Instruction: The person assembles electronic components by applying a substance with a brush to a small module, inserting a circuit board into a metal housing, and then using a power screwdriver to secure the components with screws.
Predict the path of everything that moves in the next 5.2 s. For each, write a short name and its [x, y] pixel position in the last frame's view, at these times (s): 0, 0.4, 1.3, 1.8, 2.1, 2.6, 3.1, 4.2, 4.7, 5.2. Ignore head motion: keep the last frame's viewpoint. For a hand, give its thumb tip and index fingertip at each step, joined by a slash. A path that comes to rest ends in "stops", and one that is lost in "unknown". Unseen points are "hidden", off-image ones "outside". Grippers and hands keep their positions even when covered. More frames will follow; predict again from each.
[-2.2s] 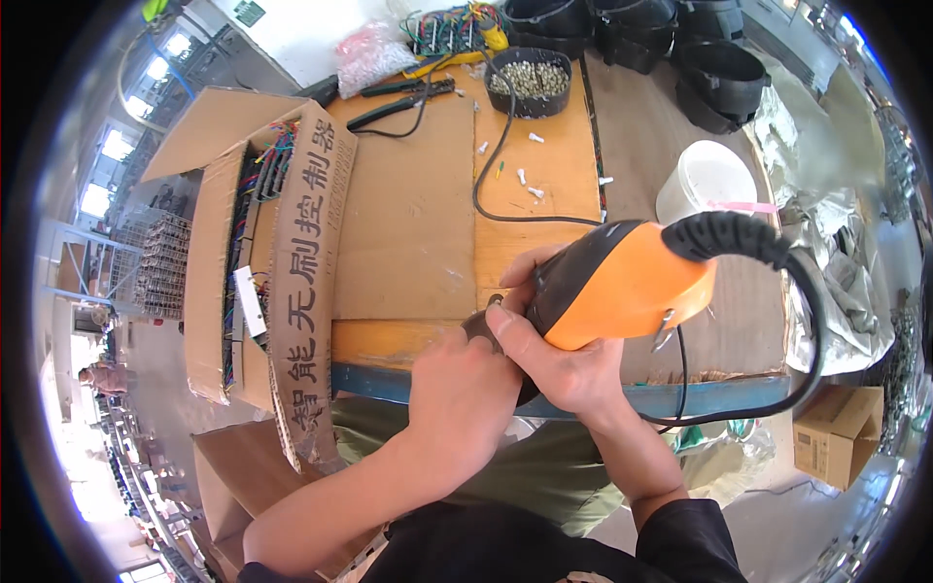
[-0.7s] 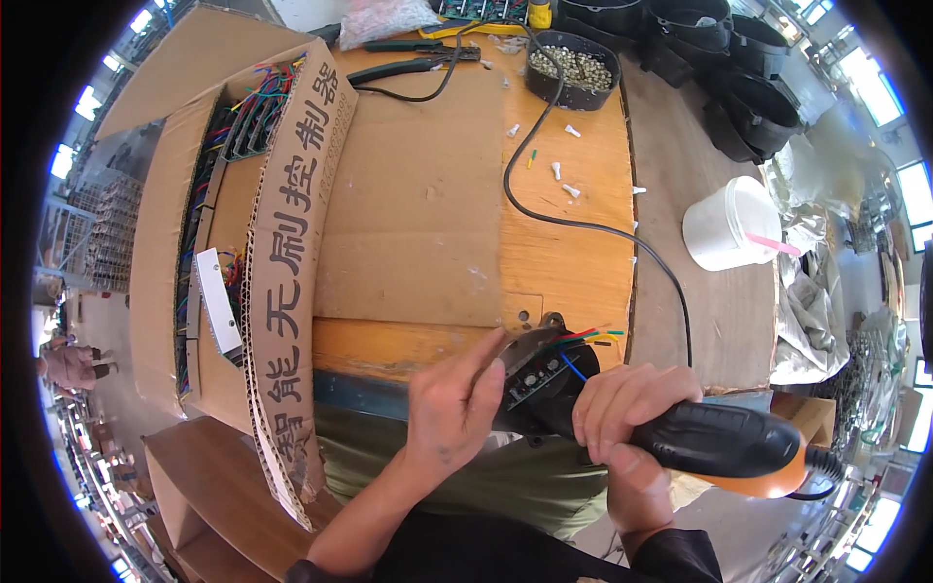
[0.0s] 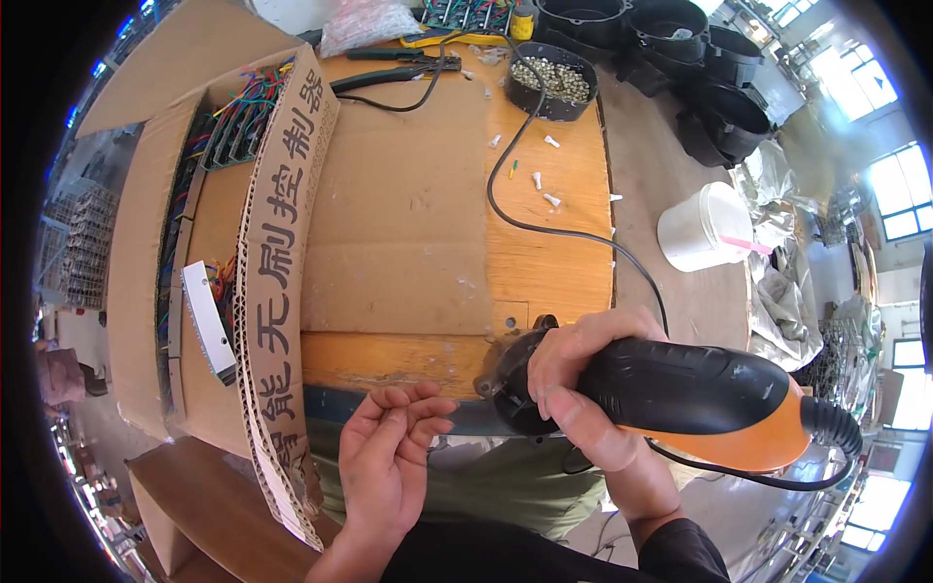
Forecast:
orange and black power screwdriver: [685, 396] [732, 484] [713, 513] [694, 447] [674, 436] [650, 462] [657, 451] [581, 405] [740, 387] [715, 370]
round black metal housing with wired board: [522, 382] [522, 382] [522, 382] [522, 382] [522, 382] [516, 387] [515, 394] [499, 414] [534, 387] [534, 384]
left hand: [399, 404]/[403, 393] [461, 451]/[474, 457] [486, 464]/[501, 448] [550, 449]/[470, 332] [551, 442]/[496, 336] [550, 429]/[498, 336] [550, 427]/[501, 334] [539, 422]/[509, 345] [546, 429]/[501, 337] [546, 431]/[494, 338]
right hand: [546, 400]/[576, 348] [751, 516]/[782, 456] [739, 547]/[773, 495] [561, 420]/[593, 377] [532, 406]/[575, 353] [522, 421]/[544, 395] [526, 418]/[552, 395] [477, 422]/[484, 366] [623, 342]/[664, 312] [592, 341]/[631, 311]

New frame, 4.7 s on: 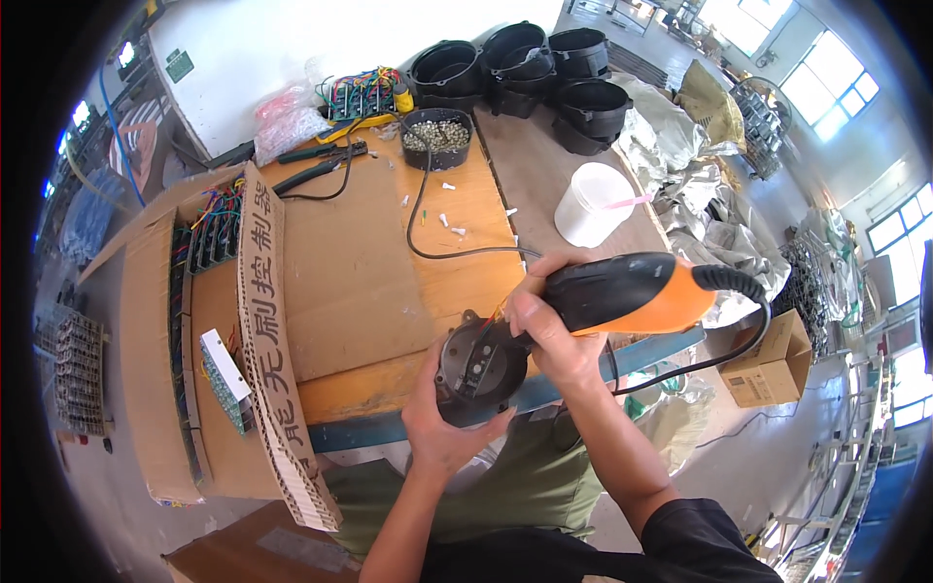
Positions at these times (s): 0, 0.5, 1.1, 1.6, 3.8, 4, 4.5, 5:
orange and black power screwdriver: [612, 296] [591, 294] [571, 297] hidden [626, 293] [626, 293] [626, 293] hidden
round black metal housing with wired board: [480, 372] [480, 371] [486, 372] outside hidden hidden hidden hidden
green circuit board panel: [223, 391] [223, 391] [223, 391] [223, 391] [219, 363] [217, 374] [230, 374] [227, 363]
left hand: [508, 408]/[444, 342] [509, 410]/[439, 345] [515, 405]/[453, 342] outside/[329, 581] [253, 359]/[187, 332] [240, 355]/[174, 348] [241, 350]/[168, 347] [241, 345]/[189, 352]
right hand: [511, 301]/[536, 270] [492, 310]/[513, 280] [480, 321]/[496, 283] [764, 286]/[745, 265] [184, 348]/[221, 310] [176, 351]/[203, 336] [169, 347]/[202, 318] [173, 338]/[208, 303]

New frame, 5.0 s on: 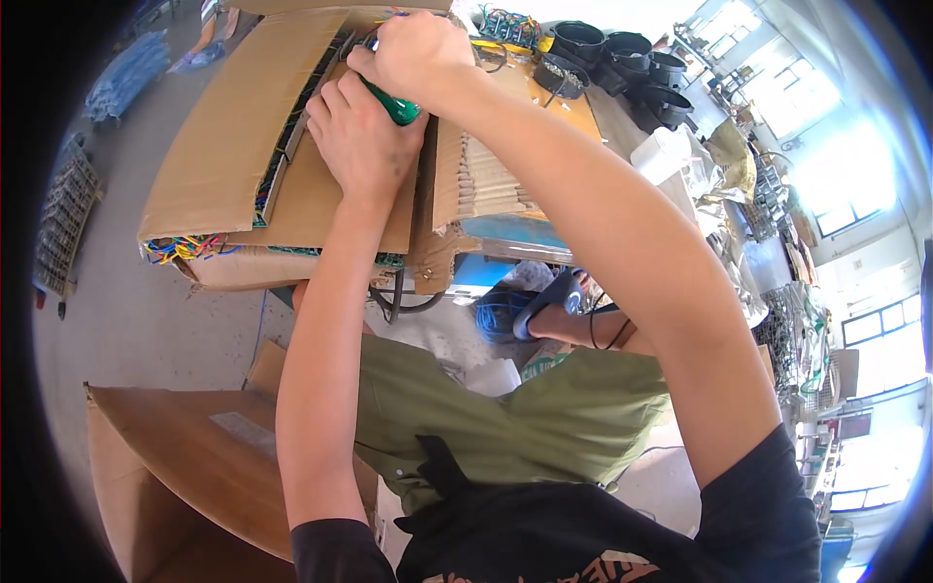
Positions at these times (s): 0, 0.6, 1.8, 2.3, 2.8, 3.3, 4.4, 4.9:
green circuit board panel: [394, 102] [365, 128] [376, 127] [375, 128] [385, 127] [375, 129] [380, 116] [380, 122]
left hand: [413, 99]/[360, 73] [526, 348]/[527, 345] [519, 322]/[521, 315] [517, 324]/[519, 318] [512, 327]/[510, 322] [474, 294]/[471, 298] [402, 123]/[364, 81] [402, 145]/[348, 109]
right hand: [353, 56]/[396, 58] [369, 44]/[404, 48] [377, 43]/[396, 43] [379, 42]/[404, 44] [380, 43]/[413, 45] [363, 48]/[400, 48] [369, 62]/[404, 66] [371, 76]/[397, 67]

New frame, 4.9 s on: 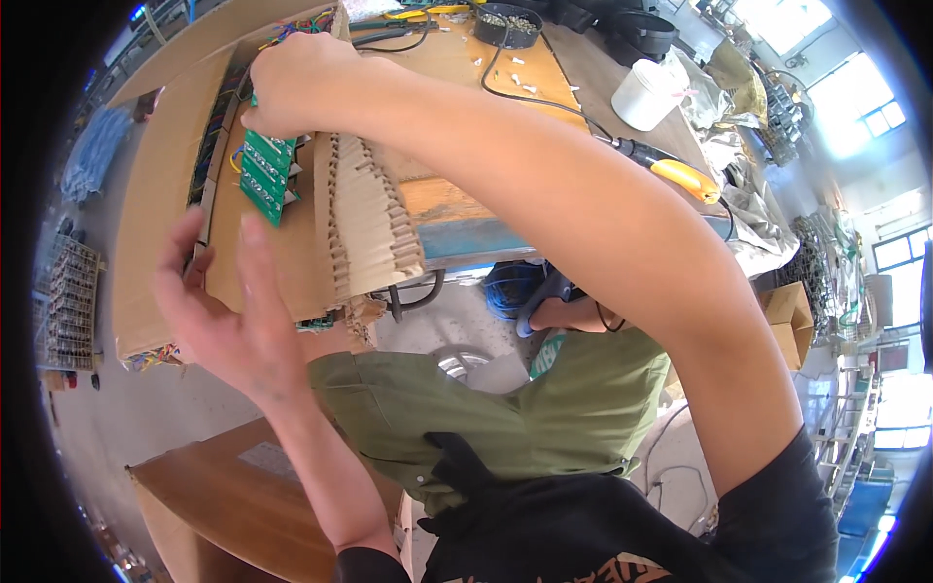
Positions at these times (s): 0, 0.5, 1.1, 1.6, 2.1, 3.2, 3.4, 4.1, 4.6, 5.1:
small circuit board with metal bar and wires: hidden hidden hidden hidden hidden [591, 171] [549, 178] [540, 135] [588, 118] [608, 100]
green circuit board panel: [267, 175] [277, 149] [309, 146] hidden hidden [277, 153] stops
pink brush: hidden hidden hidden hidden hidden [733, 82] [733, 82] [699, 86] [683, 88] [697, 79]
left hand: [262, 223]/[198, 212] [306, 153]/[255, 119] [325, 147]/[259, 131] [319, 131]/[237, 122] [321, 124]/[241, 117] [581, 204]/[584, 128] [575, 188]/[563, 141] [570, 144]/[564, 129] [615, 129]/[606, 117] [627, 113]/[614, 104]
right hand: [248, 125]/[281, 96] [257, 107]/[294, 94] [255, 112]/[300, 102] [240, 118]/[280, 98] [247, 112]/[286, 88] [609, 132]/[590, 150] [658, 118]/[655, 123] [648, 77]/[647, 81] [707, 89]/[696, 92] [728, 104]/[719, 103]

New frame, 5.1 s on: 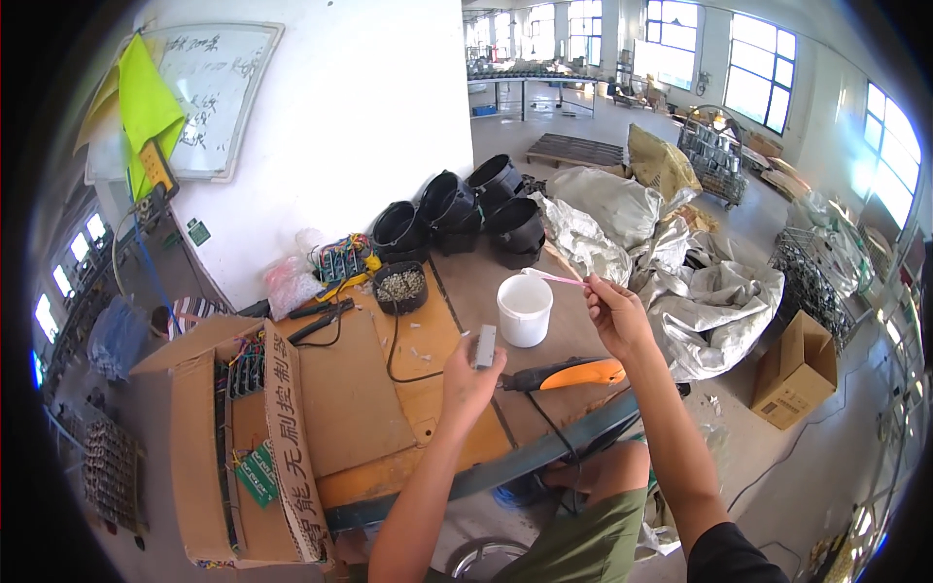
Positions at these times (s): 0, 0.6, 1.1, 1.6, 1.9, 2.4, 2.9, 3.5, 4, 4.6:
small circuit board with metal bar and wires: [484, 347] [464, 406] [448, 425] [433, 429] [435, 436] [441, 444] [364, 468] [378, 511] [404, 499] [395, 482]
pink brush: [554, 278] [496, 403] [476, 435] [466, 441] [480, 384] [553, 293] [548, 287] stops
left hand: [502, 353]/[493, 345] [475, 413]/[455, 381] [466, 434]/[443, 399] [453, 436]/[429, 400] [456, 439]/[434, 405] [475, 441]/[454, 405] [425, 483]/[406, 456] [406, 508]/[376, 490] [404, 505]/[384, 486] [409, 496]/[412, 483]
right hand: [596, 279]/[589, 282] [536, 389]/[532, 386] [518, 417]/[516, 419] [504, 432]/[503, 433] [520, 378]/[518, 379] [577, 274]/[594, 266] [642, 533]/[647, 532] [612, 514]/[624, 509] [639, 505]/[649, 502] [586, 468]/[603, 423]

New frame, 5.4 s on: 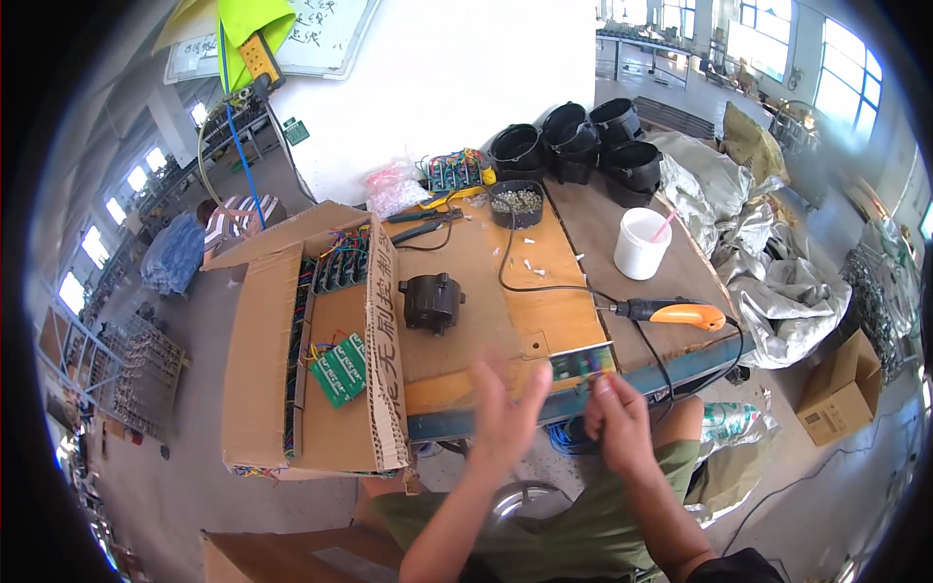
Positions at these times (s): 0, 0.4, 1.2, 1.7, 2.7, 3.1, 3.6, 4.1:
orange and black power screwdriver: [671, 313] [671, 313] [671, 313] [671, 313] [665, 314] [671, 297] [721, 329] [757, 340]
small circuit board with metal bar and wires: [580, 364] [641, 362] [575, 349] [559, 367] [551, 361] stops
round black metal housing: [433, 303] [473, 354] [537, 363] [553, 358] stops
left hand: [529, 356]/[502, 336] [486, 362]/[442, 333] [512, 354]/[508, 366] [526, 365]/[526, 381] [509, 195]/[507, 191] [510, 198]/[509, 194] [497, 183]/[495, 186] [465, 349]/[465, 343]
right hand: [601, 380]/[588, 396] [662, 376]/[647, 390] [603, 337]/[616, 352] [551, 348]/[570, 354] [673, 299]/[664, 336] [676, 284]/[670, 308] [739, 297]/[720, 283] [744, 343]/[727, 307]

